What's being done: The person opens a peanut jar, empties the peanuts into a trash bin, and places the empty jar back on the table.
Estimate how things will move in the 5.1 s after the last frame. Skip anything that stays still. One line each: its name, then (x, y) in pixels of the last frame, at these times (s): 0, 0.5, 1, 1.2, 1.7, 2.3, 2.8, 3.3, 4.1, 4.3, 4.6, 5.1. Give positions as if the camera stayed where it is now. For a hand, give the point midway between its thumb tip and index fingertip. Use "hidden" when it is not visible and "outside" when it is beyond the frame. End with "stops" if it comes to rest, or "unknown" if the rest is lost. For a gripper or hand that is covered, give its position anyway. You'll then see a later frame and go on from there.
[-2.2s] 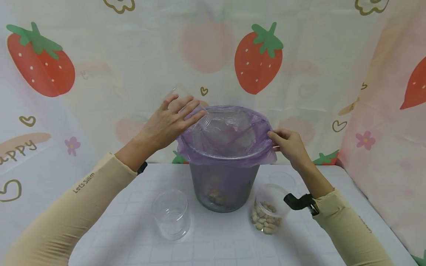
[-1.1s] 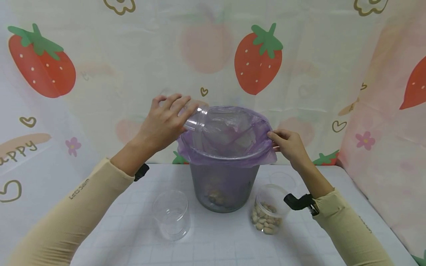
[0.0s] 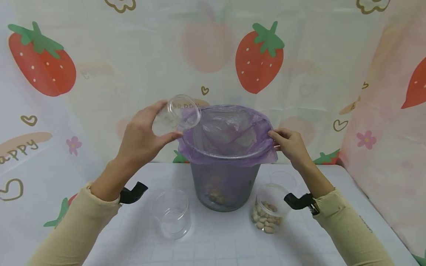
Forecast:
small narrow clear plastic jar: (176, 116) (178, 131) (188, 154) (193, 166) (218, 201) (220, 212) (219, 214) stops
left hand: (175, 120) (176, 129) (184, 152) (188, 164) (211, 195) (215, 205) (215, 205) (213, 209) (212, 209) (213, 209) (212, 209) (214, 204)

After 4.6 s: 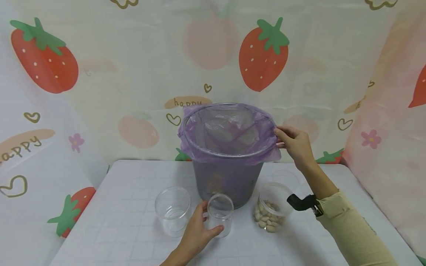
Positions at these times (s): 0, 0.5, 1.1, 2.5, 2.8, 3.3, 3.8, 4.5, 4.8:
left hand: (214, 207) (216, 203) (228, 191) (259, 199) (261, 198) (260, 198) (261, 198) (266, 198) (266, 194)
right hand: (267, 129) (271, 135) (281, 157) (278, 198) (276, 200) (274, 200) (274, 199) (278, 198) (279, 196)

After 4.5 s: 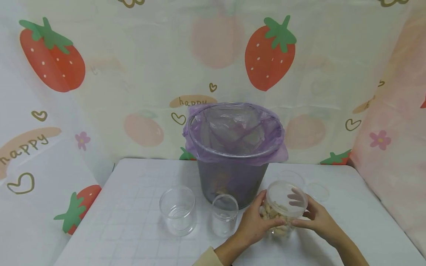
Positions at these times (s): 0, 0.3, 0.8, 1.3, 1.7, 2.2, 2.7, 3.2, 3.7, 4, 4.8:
wide clear plastic jar of peanuts: (282, 208) (283, 206) (276, 204) (258, 200) (242, 197) (234, 201) (235, 202) (236, 203) (239, 205) (239, 207) (241, 210)
clear plastic peanut jar lid: (287, 198) (288, 195) (280, 190) (260, 186) (243, 184) (234, 188) (235, 188) (237, 190) (240, 191) (241, 193) (244, 198)
left hand: (272, 198) (272, 195) (264, 193) (247, 189) (232, 189) (226, 192) (226, 192) (227, 192) (229, 195) (231, 196) (235, 198)
right hand: (284, 199) (285, 197) (278, 194) (262, 189) (246, 188) (239, 191) (242, 189) (254, 177) (237, 184) (230, 188) (230, 194)

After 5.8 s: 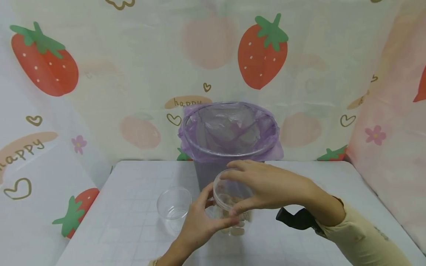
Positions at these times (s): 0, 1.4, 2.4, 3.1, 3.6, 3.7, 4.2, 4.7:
clear plastic peanut jar lid: (236, 191) (237, 194) (238, 197) (239, 194) (244, 189) (246, 186) (265, 169) (292, 154)
right hand: (222, 192) (223, 190) (230, 195) (230, 193) (234, 188) (236, 186) (248, 169) (273, 154)

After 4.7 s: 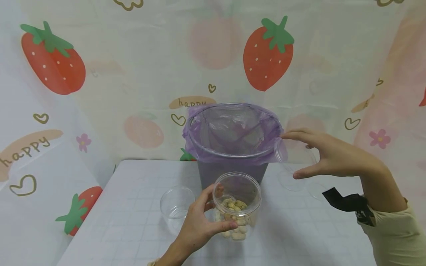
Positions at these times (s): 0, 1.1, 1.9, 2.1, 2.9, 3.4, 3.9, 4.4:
clear plastic peanut jar lid: (297, 155) (307, 177) (296, 198) (295, 200) (295, 205) stops
right hand: (278, 156) (288, 170) (281, 191) (280, 193) (279, 199) (279, 199) (279, 190) (284, 168)

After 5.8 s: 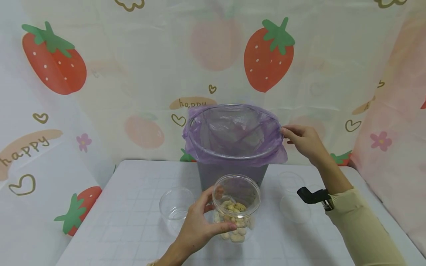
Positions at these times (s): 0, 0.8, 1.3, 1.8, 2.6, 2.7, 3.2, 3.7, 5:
wide clear plastic jar of peanuts: (235, 208) (231, 205) (214, 195) (183, 177) (155, 127) (157, 120) (167, 105) (174, 105) (184, 113)
left hand: (226, 198) (223, 196) (205, 187) (175, 172) (151, 123) (153, 117) (164, 108) (175, 109) (191, 118)

